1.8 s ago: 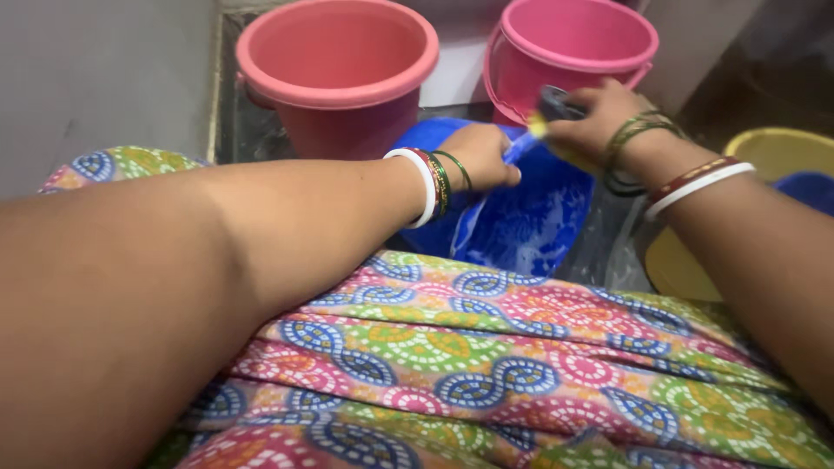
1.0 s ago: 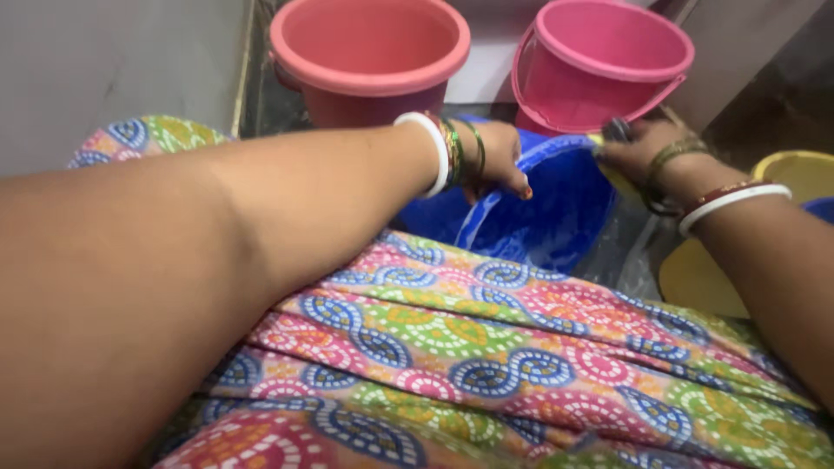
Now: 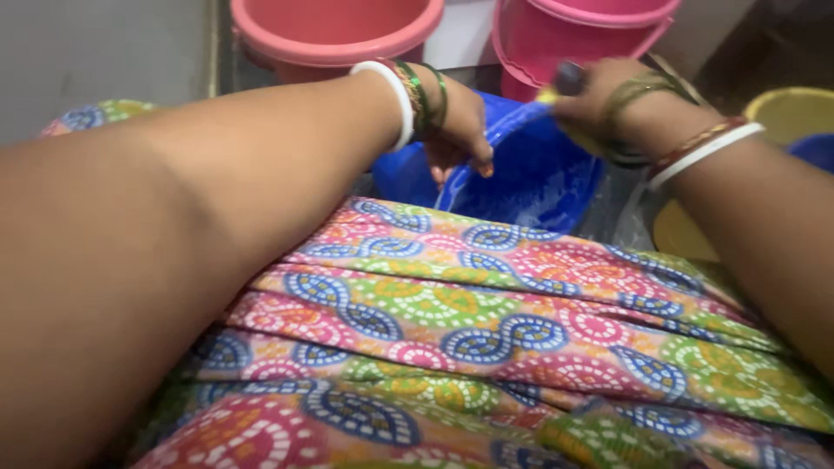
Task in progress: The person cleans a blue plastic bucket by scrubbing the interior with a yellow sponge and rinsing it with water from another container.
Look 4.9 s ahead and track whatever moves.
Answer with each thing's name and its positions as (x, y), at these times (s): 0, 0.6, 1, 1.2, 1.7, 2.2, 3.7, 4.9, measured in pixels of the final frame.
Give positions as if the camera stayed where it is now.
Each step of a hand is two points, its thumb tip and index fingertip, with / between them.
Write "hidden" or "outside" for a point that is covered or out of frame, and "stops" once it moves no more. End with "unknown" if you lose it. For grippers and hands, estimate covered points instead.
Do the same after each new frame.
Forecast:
blue plastic bucket: (493, 172) (484, 176) (475, 170) (469, 156) (480, 167) (481, 161) (526, 165) (528, 163)
grey scrub brush with yellow bristles: (567, 89) (534, 95) (491, 105) (539, 101) (531, 107) (571, 109) (562, 51) (561, 53)
left hand: (489, 176)/(463, 173) (480, 179)/(457, 173) (478, 184)/(456, 185) (487, 212)/(463, 204) (517, 161)/(504, 154) (512, 175)/(482, 169) (518, 117)/(510, 111) (508, 112)/(497, 111)
right hand: (550, 116)/(578, 95) (522, 129)/(549, 107) (503, 139)/(527, 114) (521, 129)/(546, 112) (531, 139)/(556, 102) (557, 141)/(586, 122) (557, 96)/(578, 53) (558, 93)/(581, 45)

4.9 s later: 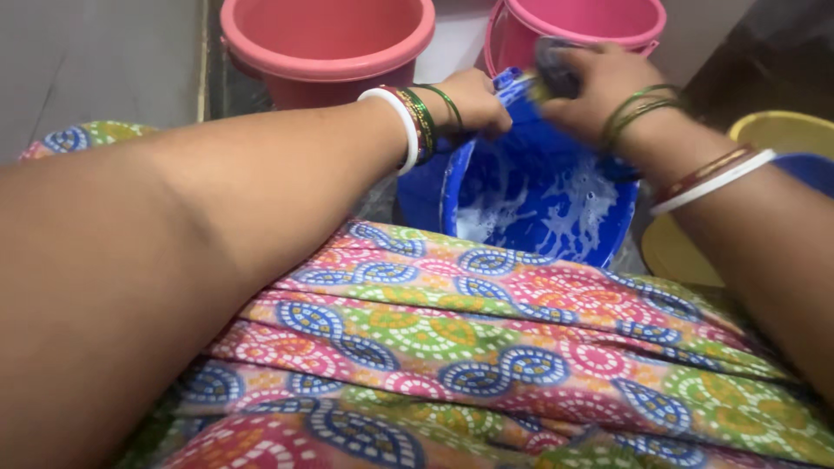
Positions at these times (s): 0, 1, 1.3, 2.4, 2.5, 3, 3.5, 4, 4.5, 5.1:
blue plastic bucket: (521, 180) (512, 177) (504, 182) (542, 178) (533, 186) (537, 176) (537, 181) (533, 169) (534, 183) (521, 195)
grey scrub brush with yellow bristles: (551, 73) (604, 94) (516, 78) (598, 66) (541, 67) (621, 92) (629, 103) (603, 70) (550, 68) (520, 79)
left hand: (501, 130)/(490, 129) (506, 123)/(504, 111) (508, 117)/(508, 101) (518, 116)/(507, 102) (512, 107)/(500, 93) (498, 111)/(500, 100) (504, 110)/(509, 104) (496, 116)/(498, 109) (497, 117)/(500, 108) (485, 116)/(487, 111)
right hand: (549, 112)/(570, 65) (589, 107)/(600, 77) (524, 119)/(533, 62) (583, 96)/(599, 60) (546, 107)/(556, 57) (602, 109)/(620, 81) (595, 104)/(621, 86) (579, 95)/(601, 67) (544, 112)/(558, 53) (532, 117)/(524, 54)

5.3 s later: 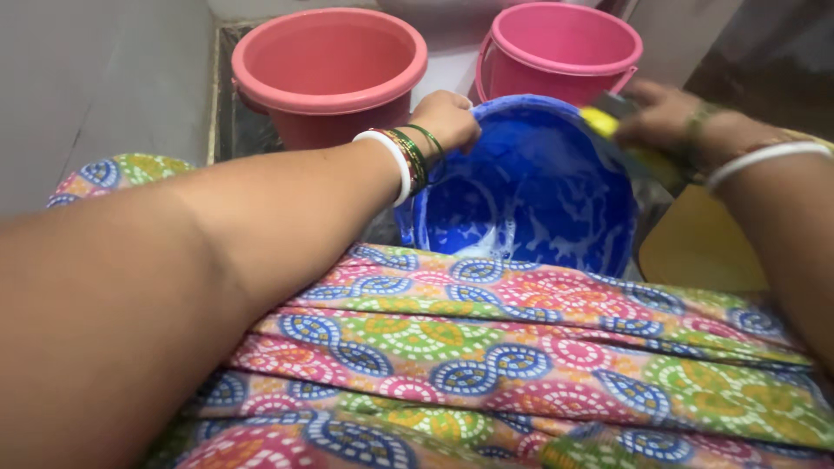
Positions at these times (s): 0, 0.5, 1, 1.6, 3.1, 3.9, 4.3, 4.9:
grey scrub brush with yellow bristles: (615, 122) (543, 92) (561, 102) (626, 139) (615, 146) (549, 76) (560, 84) (596, 124)
left hand: (470, 144)/(470, 137) (483, 146)/(486, 130) (479, 144)/(483, 139) (475, 136)/(479, 132) (473, 113)/(476, 111) (484, 118)/(484, 114) (494, 121)/(494, 116) (479, 117)/(480, 118)
right hand: (610, 139)/(609, 90) (556, 129)/(555, 78) (562, 135)/(571, 87) (613, 169)/(630, 136) (590, 161)/(625, 128) (545, 109)/(564, 50) (550, 118)/(572, 59) (572, 135)/(604, 91)

